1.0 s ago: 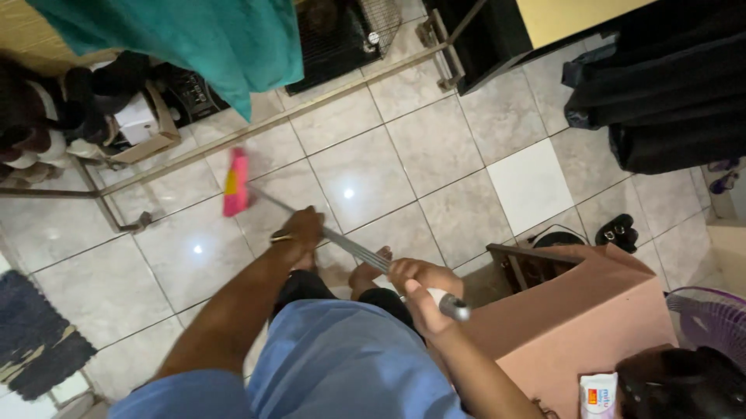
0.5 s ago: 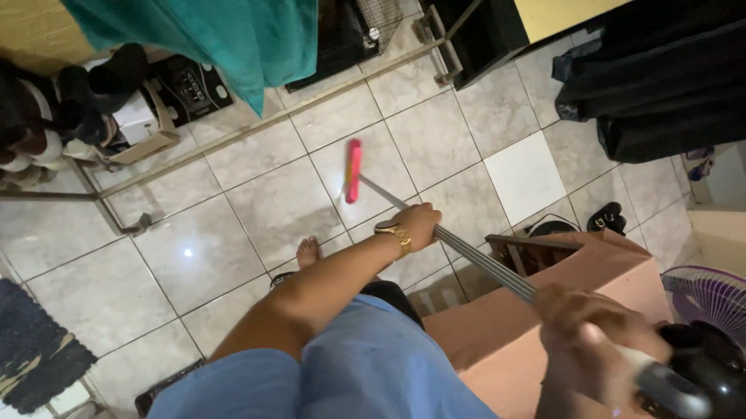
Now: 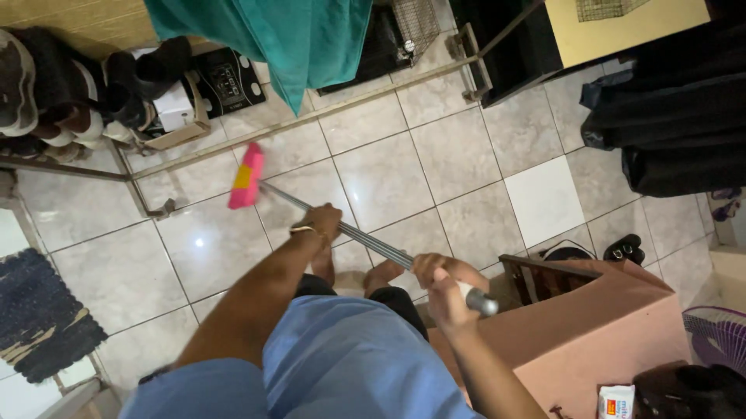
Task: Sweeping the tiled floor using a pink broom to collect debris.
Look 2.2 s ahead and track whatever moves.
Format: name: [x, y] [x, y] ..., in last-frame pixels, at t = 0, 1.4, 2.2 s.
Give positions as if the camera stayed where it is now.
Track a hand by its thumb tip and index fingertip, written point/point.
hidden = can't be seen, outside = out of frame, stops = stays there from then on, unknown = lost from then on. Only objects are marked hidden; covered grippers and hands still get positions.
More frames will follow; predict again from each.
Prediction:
pink broom with gray handle: [356, 234] [451, 301] [515, 292]
left hand: [337, 231]/[335, 224] [427, 286]/[430, 277] [481, 283]/[482, 277]
right hand: [439, 276]/[444, 294] [526, 402]/[523, 414] [614, 369]/[626, 393]

